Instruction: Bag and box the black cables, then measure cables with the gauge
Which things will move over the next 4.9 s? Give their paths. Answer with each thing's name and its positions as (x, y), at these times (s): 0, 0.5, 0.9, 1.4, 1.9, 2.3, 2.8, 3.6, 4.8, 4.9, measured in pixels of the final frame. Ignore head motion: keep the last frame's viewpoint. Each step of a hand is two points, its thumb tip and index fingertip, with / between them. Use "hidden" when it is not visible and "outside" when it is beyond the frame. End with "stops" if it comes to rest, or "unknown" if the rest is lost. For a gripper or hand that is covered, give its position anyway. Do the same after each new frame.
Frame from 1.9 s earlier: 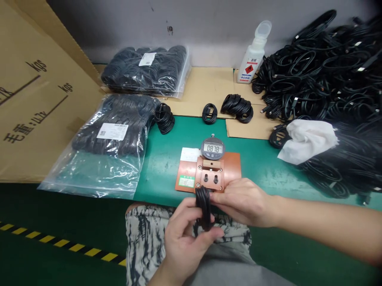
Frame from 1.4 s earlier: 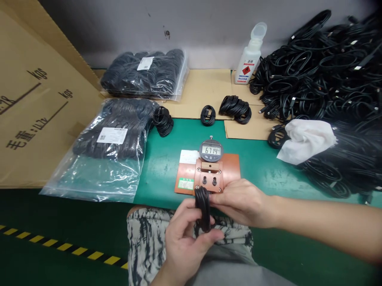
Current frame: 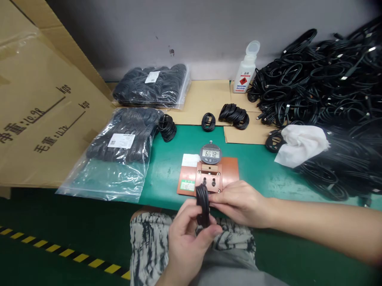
coiled black cable: (202, 206) (200, 219) (208, 222) (210, 220) (213, 223) (211, 222) (212, 220) (216, 227) (210, 213) (210, 213)
left hand: (219, 225)/(210, 219) (200, 236)/(199, 209) (207, 232)/(210, 211) (201, 226)/(213, 210) (206, 231)/(217, 216) (204, 228)/(213, 215) (219, 238)/(216, 227) (223, 248)/(218, 237) (208, 224)/(213, 219) (208, 224)/(212, 220)
right hand: (215, 204)/(207, 202) (218, 216)/(214, 216) (222, 223)/(225, 224) (219, 217)/(226, 219) (221, 210)/(228, 213) (223, 207)/(231, 212) (222, 220)/(223, 221) (225, 220)/(233, 222) (222, 210)/(208, 205) (222, 210)/(208, 205)

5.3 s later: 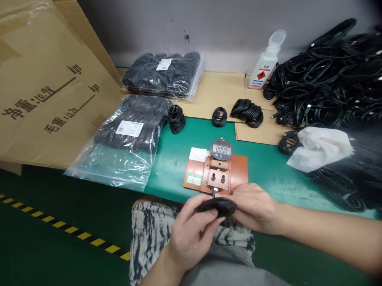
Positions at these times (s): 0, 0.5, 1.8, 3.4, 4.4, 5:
coiled black cable: (217, 207) (217, 205) (217, 202) (220, 228) (173, 161) (191, 125)
left hand: (215, 217)/(220, 216) (216, 214)/(219, 214) (217, 213)/(218, 209) (228, 227)/(228, 229) (180, 171)/(178, 146) (190, 136)/(189, 132)
right hand: (228, 207)/(216, 203) (228, 204)/(215, 200) (228, 203)/(218, 204) (230, 224)/(224, 213) (232, 215)/(222, 211) (231, 212)/(226, 218)

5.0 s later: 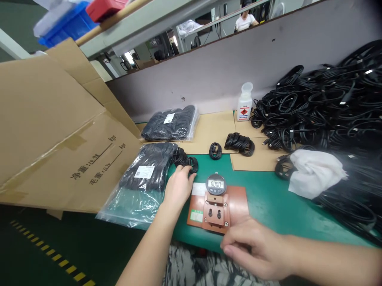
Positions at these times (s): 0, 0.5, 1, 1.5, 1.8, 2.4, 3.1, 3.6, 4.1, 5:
coiled black cable: (215, 151) (215, 151) (204, 154) (206, 252) (215, 256) (215, 279) (220, 259) (220, 251) (220, 248) (218, 244)
left hand: (192, 173)/(192, 169) (203, 162)/(205, 157) (200, 159)/(203, 162) (200, 262)/(205, 261) (220, 265)/(218, 249) outside/(225, 278) (228, 283)/(224, 252) (216, 267)/(220, 251) (224, 267)/(221, 249) (227, 265)/(220, 248)
right hand: (228, 251)/(227, 259) (229, 252)/(227, 260) (228, 251)/(226, 259) (227, 259)/(220, 255) (227, 260)/(235, 266) (226, 264)/(240, 271) (233, 258)/(217, 256) (231, 249)/(226, 258) (230, 245)/(217, 247) (227, 241)/(213, 242)

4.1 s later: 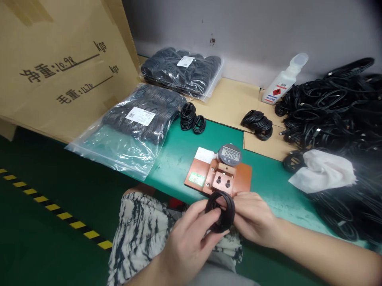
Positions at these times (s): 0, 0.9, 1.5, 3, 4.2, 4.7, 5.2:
coiled black cable: (220, 211) (221, 208) (221, 207) (222, 222) (228, 223) (223, 228) (229, 239)
left hand: (217, 227)/(223, 213) (224, 226)/(225, 212) (223, 224)/(224, 211) (216, 233)/(225, 222) (217, 220)/(226, 215) (214, 219)/(217, 221) (221, 232)/(224, 225)
right hand: (229, 210)/(218, 210) (229, 207)/(216, 205) (229, 206)/(216, 205) (233, 231)/(238, 231) (226, 230)/(242, 231) (237, 220)/(234, 231) (230, 227)/(230, 230)

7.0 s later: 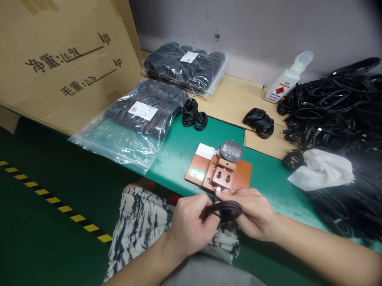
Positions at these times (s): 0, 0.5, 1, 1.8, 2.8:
coiled black cable: (222, 211) (222, 207) (222, 202) (222, 201) (223, 231)
left hand: (212, 208)/(207, 219) (210, 205)/(206, 216) (214, 198)/(208, 211) (214, 198)/(208, 211) (215, 239)/(207, 245)
right hand: (232, 209)/(217, 196) (232, 206)/(216, 194) (230, 203)/(217, 200) (229, 202)/(218, 201) (236, 233)/(221, 206)

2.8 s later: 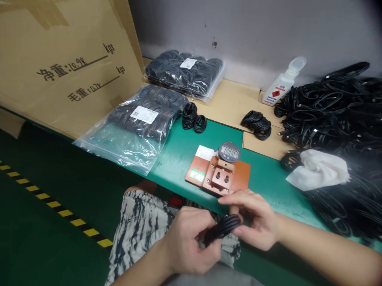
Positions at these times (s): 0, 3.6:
coiled black cable: (222, 228) (182, 125)
left hand: (215, 238)/(207, 243) (155, 205)/(156, 184)
right hand: (235, 231)/(220, 204) (208, 187)/(209, 184)

